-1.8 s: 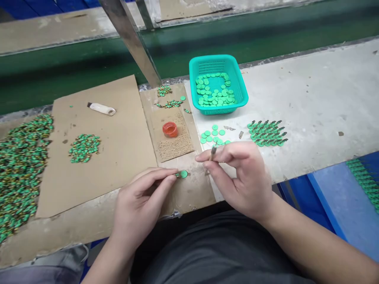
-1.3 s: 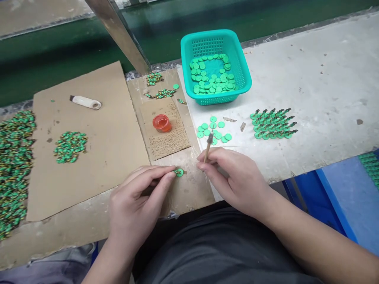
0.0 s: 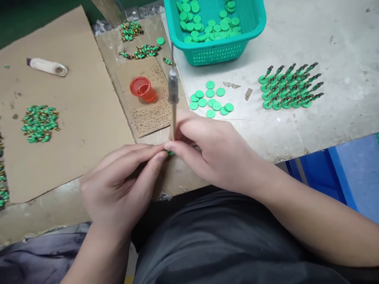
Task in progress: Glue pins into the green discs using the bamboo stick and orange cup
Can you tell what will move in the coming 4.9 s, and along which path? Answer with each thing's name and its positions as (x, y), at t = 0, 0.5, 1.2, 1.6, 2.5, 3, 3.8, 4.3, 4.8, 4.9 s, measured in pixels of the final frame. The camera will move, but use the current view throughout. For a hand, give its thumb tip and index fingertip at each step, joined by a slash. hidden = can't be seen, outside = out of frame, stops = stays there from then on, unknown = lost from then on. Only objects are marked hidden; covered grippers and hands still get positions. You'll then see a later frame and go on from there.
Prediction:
bamboo stick with needle tip: (174, 106) (176, 111) (166, 130) (181, 122) (145, 114) (237, 140) (313, 174) outside hidden hidden
green disc: (171, 152) (171, 152) (171, 155) (171, 157) (163, 167) (158, 175) (263, 107) (284, 111) (302, 115) (302, 115)
green and gold pin figure: hidden hidden hidden hidden hidden (143, 168) (266, 98) (290, 104) (312, 111) (312, 111)
left hand: (162, 154)/(168, 148) (162, 154)/(167, 152) (160, 157)/(168, 155) (162, 162)/(171, 157) (164, 159)/(168, 161) (140, 165)/(139, 165) (269, 99)/(262, 106) (306, 103)/(295, 105) (208, 90)/(196, 78) (211, 92)/(200, 80)
right hand: (160, 142)/(168, 148) (156, 146)/(166, 152) (161, 146)/(162, 159) (160, 147)/(175, 163) (155, 143)/(155, 157) (204, 158)/(209, 165) (289, 176)/(286, 184) (372, 170)/(362, 176) unknown

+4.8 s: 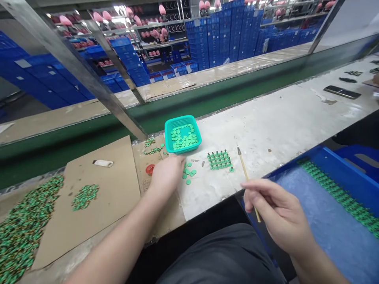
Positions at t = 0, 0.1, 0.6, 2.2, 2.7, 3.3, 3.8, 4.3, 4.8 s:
bamboo stick with needle tip: (249, 184) (249, 193) (242, 198) (150, 156) (148, 159) (157, 204) (159, 205) (145, 187) (144, 155)
left hand: (187, 164)/(181, 159) (189, 165)/(183, 159) (168, 187)/(166, 193) unknown
right hand: (247, 190)/(242, 185) (251, 193)/(238, 192) (232, 196)/(224, 199) (144, 167)/(146, 174) (141, 175)/(142, 180) (148, 212)/(146, 216) (150, 213)/(147, 216) (146, 192)/(142, 196) (140, 167)/(147, 173)

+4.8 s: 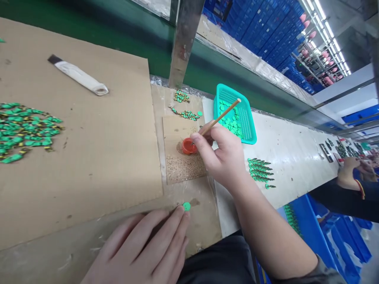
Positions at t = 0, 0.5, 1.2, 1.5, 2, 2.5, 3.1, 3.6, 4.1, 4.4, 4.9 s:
bamboo stick with needle tip: (216, 121) (262, 141) (253, 213) (252, 214) (253, 214) (252, 210) (255, 200) (232, 120) (227, 122) (265, 180) (247, 208)
left hand: (180, 248)/(187, 230) (182, 250)/(189, 227) (179, 257)/(193, 228) (179, 256)/(193, 228) (179, 257)/(194, 233) (179, 258)/(193, 230) (179, 253)/(193, 225) unknown
right hand: (193, 133)/(204, 151) (205, 154)/(210, 166) (199, 212)/(201, 226) (194, 215)/(202, 228) (194, 214)/(201, 229) (194, 211)/(200, 223) (213, 200)/(209, 206) (201, 133)/(206, 145) (198, 133)/(201, 146) (208, 180)/(211, 193) (198, 206)/(203, 224)

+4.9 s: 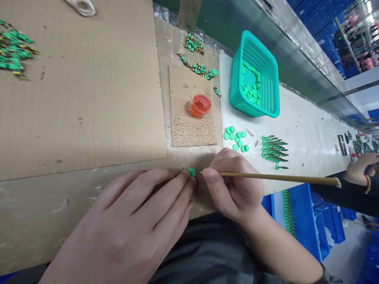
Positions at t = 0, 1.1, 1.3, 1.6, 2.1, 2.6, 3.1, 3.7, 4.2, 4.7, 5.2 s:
bamboo stick with needle tip: (266, 177) (269, 180) (267, 179) (273, 168) (263, 201) (224, 203) (244, 219) (251, 220) (256, 221) (279, 238) (252, 196)
green disc: (192, 172) (192, 172) (192, 172) (192, 172) (190, 174) (183, 176) (190, 178) stops
green and gold pin figure: hidden hidden hidden hidden hidden hidden hidden hidden hidden (227, 241) (187, 199)
left hand: (176, 214)/(195, 189) (176, 214)/(196, 193) (175, 214)/(196, 193) (176, 210)/(196, 190) (187, 199)/(199, 188) (177, 201)/(198, 191) (159, 198)/(173, 185) outside unknown
right hand: (204, 170)/(210, 188) (202, 173)/(209, 192) (201, 173)/(208, 191) (209, 168)/(216, 184) (231, 176)/(224, 181) (203, 189)/(194, 190) (214, 197)/(203, 195) (229, 196)/(213, 203) (234, 196)/(222, 207) (233, 264)/(228, 257) (252, 186)/(240, 166)

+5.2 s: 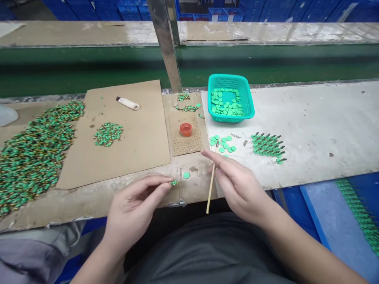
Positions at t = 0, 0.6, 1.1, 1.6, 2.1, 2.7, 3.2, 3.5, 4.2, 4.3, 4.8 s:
bamboo stick with needle tip: (212, 177) (215, 155) (215, 155) (221, 157) (212, 148) (201, 144) (209, 157) (207, 155) (237, 156) (244, 161) (236, 182)
green disc: (187, 175) (187, 175) (187, 175) (187, 175) (187, 175) (188, 176) (189, 177) (189, 179) (188, 176) (186, 177) (182, 196)
green and gold pin figure: (175, 183) (185, 174) (187, 174) (189, 176) hidden hidden hidden hidden (187, 176) (185, 176) (178, 187)
left hand: (170, 182)/(173, 183) (181, 174)/(186, 175) (185, 175)/(190, 175) (187, 177)/(191, 175) (188, 175)/(191, 172) (187, 175)/(189, 173) (189, 176)/(188, 176) (189, 175)/(188, 176) (185, 175)/(185, 175) (183, 174)/(183, 174) (185, 177)/(182, 181)
right hand: (215, 172)/(197, 159) (206, 169)/(203, 173) (205, 170)/(204, 176) (203, 173)/(204, 178) (190, 169)/(194, 177) (187, 168)/(188, 175) (189, 176)/(198, 185) (185, 176)/(190, 182) (204, 167)/(210, 174) (212, 172)/(218, 177) (214, 186)/(212, 193)

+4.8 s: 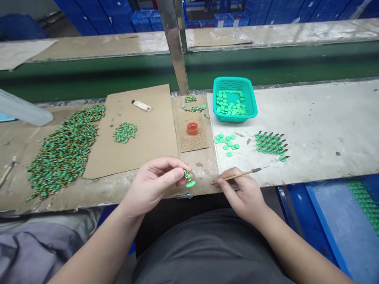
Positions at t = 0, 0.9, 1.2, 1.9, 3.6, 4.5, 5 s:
bamboo stick with needle tip: (240, 175) (318, 207) (341, 190) (352, 171) (205, 108) (206, 130) (205, 159)
green disc: (191, 184) (281, 153) (279, 156) stops
green and gold pin figure: (187, 175) (284, 149) (283, 153) stops
left hand: (194, 166)/(190, 172) (283, 150)/(279, 152) (246, 128)/(238, 131) (214, 160)/(213, 165) (181, 180)/(191, 175) (182, 182)/(191, 178) (184, 186)/(194, 176)
right hand: (219, 179)/(218, 185) (299, 201)/(297, 208) (326, 200)/(324, 200) (369, 163)/(326, 166) (191, 115)/(193, 123) (190, 135)/(189, 138) (191, 162)/(186, 159)

